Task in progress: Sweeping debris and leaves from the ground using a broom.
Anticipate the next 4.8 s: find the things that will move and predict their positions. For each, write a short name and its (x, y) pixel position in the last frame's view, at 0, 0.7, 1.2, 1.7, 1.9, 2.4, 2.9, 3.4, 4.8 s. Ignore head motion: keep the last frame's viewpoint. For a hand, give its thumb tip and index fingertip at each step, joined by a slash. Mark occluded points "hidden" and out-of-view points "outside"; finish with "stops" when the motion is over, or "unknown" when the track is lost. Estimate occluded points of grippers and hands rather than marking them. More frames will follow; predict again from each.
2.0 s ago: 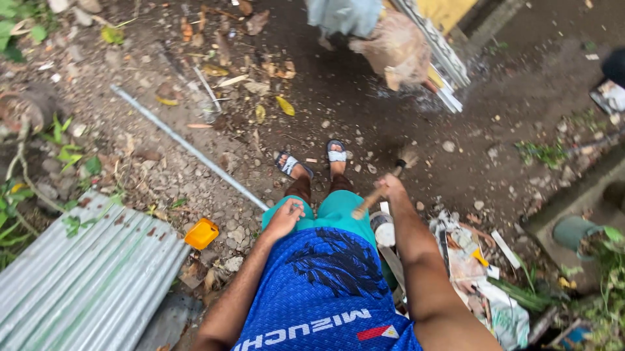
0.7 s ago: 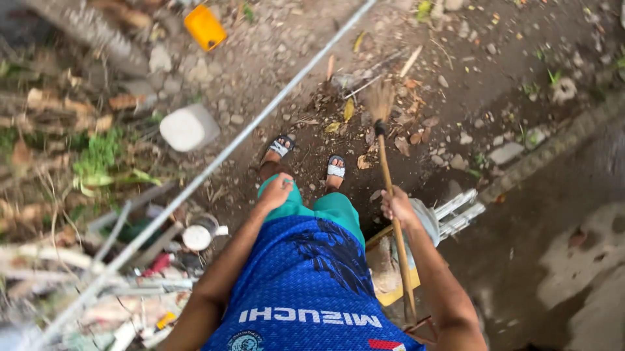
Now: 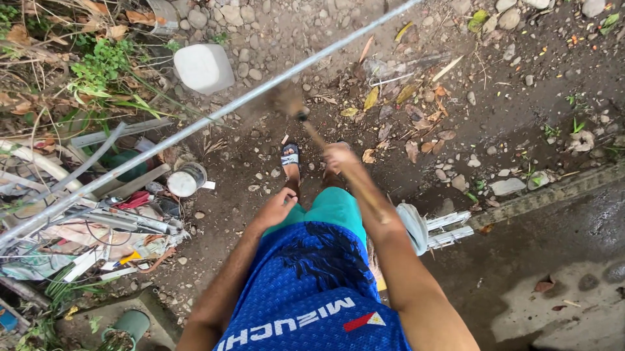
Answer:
stick broom with wooden handle: (326, 149) (318, 187) (428, 167) (359, 178) (419, 173) (343, 185) (403, 172) (329, 187) (380, 106)
left hand: (296, 199)/(294, 195) (331, 212)/(331, 209) (341, 201)/(341, 198) (407, 233)/(405, 241) (440, 235)/(436, 237) (387, 268)/(379, 258) (419, 247)/(418, 249) (401, 274)/(386, 256) (407, 198)/(391, 187)
right hand: (322, 152)/(321, 150) (321, 193)/(318, 196) (422, 169)/(417, 164) (358, 185)/(358, 188) (410, 177)/(407, 178) (332, 182)/(331, 183) (394, 168)/(395, 169) (327, 187)/(330, 189) (376, 114)/(375, 114)

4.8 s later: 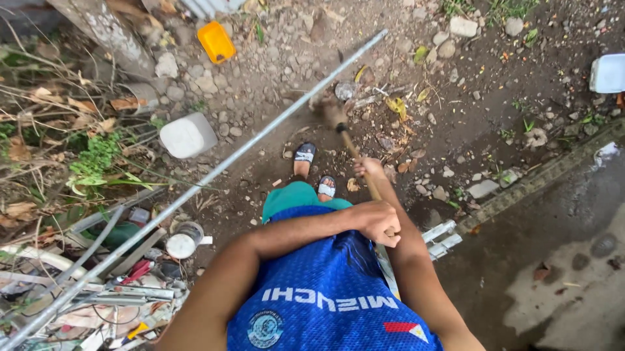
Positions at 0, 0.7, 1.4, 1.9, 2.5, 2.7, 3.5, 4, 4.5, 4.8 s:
stick broom with wooden handle: (357, 159) (342, 152) (301, 148) (409, 136) (366, 148) (414, 131) (442, 134) (457, 136) (396, 134) (475, 124)
left hand: (396, 242)/(380, 234) (398, 232)/(378, 222) (379, 211)/(362, 207) (431, 241)/(416, 221) (469, 188)/(440, 186) (492, 205)/(463, 195) (506, 209)/(479, 196) (499, 265)/(481, 239) (476, 194)/(448, 185) (497, 218)/(482, 199)
right hand: (355, 160)/(355, 160) (347, 162)/(349, 163) (310, 156)/(311, 159) (404, 144)/(402, 140) (362, 156)/(369, 158) (408, 138)/(404, 139) (427, 141)/(428, 144) (438, 150)/(433, 141) (387, 143)/(385, 146) (457, 133)/(453, 130)

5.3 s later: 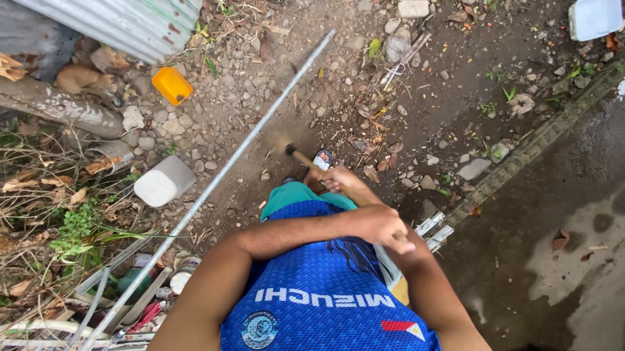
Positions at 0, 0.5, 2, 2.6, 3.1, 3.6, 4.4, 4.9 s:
stick broom with wooden handle: (317, 171) (348, 141) (292, 14) (189, 2) outside (197, 3) outside outside
left hand: (410, 250)/(384, 242) (399, 238)/(382, 225) (289, 86)/(277, 81) (245, 38)/(234, 44) (273, 6)/(261, 15) (252, 15)/(241, 24) (304, 11)/(289, 9) outside
right hand: (324, 178)/(320, 178) (353, 150)/(347, 146) (308, 39)/(306, 41) (209, 29)/(205, 34) (257, 12)/(255, 15) (224, 36)/(225, 39) outside outside

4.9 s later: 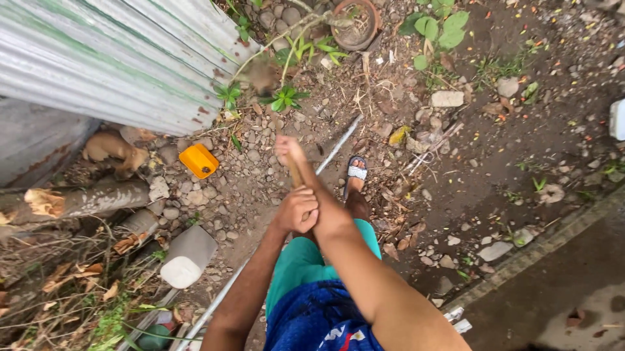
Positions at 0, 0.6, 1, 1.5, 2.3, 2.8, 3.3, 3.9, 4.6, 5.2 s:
stick broom with wooden handle: (282, 139) (371, 154) (268, 131) (345, 139) (281, 133) (432, 163) (506, 194) (405, 143) (530, 151) (428, 146)
left hand: (316, 210)/(305, 213) (404, 285)/(387, 277) (323, 195)/(314, 199) (411, 236)/(393, 232) (330, 194)/(320, 198) (485, 273)/(460, 261) outside/(542, 347) (465, 229)/(452, 222) (506, 308)/(491, 281) (494, 225)/(470, 213)
right hand: (277, 135)/(278, 136) (369, 161)/(363, 158) (270, 130)/(274, 132) (361, 141)/(357, 142) (278, 129)/(283, 134) (422, 165)/(421, 164) (462, 190)/(461, 194) (368, 145)/(368, 146) (482, 160)/(482, 156) (389, 142)/(393, 144)

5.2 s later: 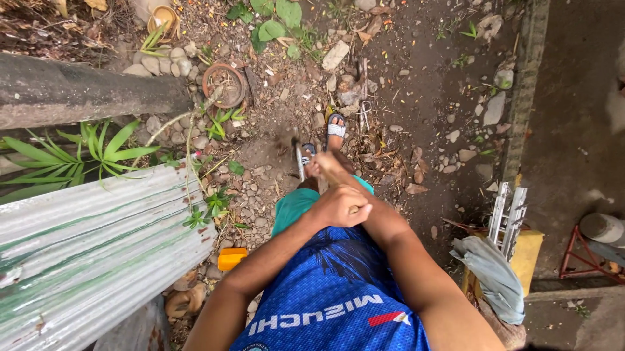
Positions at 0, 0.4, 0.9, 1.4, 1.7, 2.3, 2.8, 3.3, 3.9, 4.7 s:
stick broom with wooden handle: (317, 163) (347, 108) (309, 136) (390, 73) (445, 51) (452, 121) (388, 160) (394, 78) (400, 155) (433, 64)
left hand: (368, 207)/(350, 211) (386, 222)/(367, 219) (394, 175)/(375, 181) (455, 139)/(438, 141) (466, 152)/(457, 148) (465, 181)/(449, 167) (373, 174)/(365, 167) (373, 97)/(367, 87) (373, 170)/(364, 160) (373, 112)/(368, 91)
right hand: (310, 163)/(313, 162) (341, 123)/(340, 120) (298, 147)/(303, 144) (369, 86)/(367, 87) (413, 69)/(413, 67) (423, 133)/(420, 133) (373, 170)/(371, 169) (364, 88)/(366, 92) (379, 168)/(379, 167) (393, 88)/(394, 86)

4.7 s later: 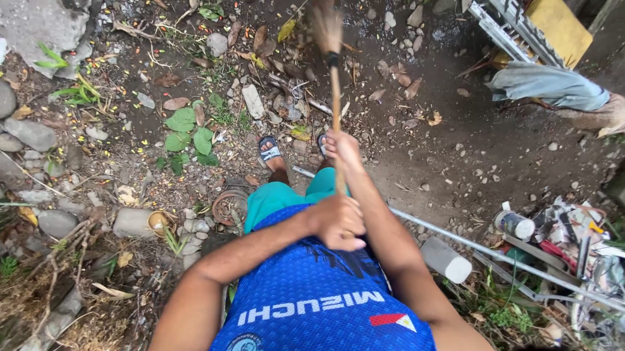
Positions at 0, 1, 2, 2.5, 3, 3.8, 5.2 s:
stick broom with wooden handle: (337, 117) (292, 121) (442, 205) (438, 132) (509, 218) (508, 166) (547, 128)
left hand: (360, 246)/(340, 233) (301, 201)/(287, 201) (450, 241)/(436, 236) (486, 233)/(470, 230) (545, 279)/(524, 268) (563, 269)/(542, 268) outside/(613, 247)
right hand: (328, 134)/(327, 131) (279, 129)/(282, 130) (433, 198)/(424, 206) (388, 137)/(391, 137) (468, 214)/(468, 213) (461, 172)/(462, 164) (514, 154)/(508, 150)

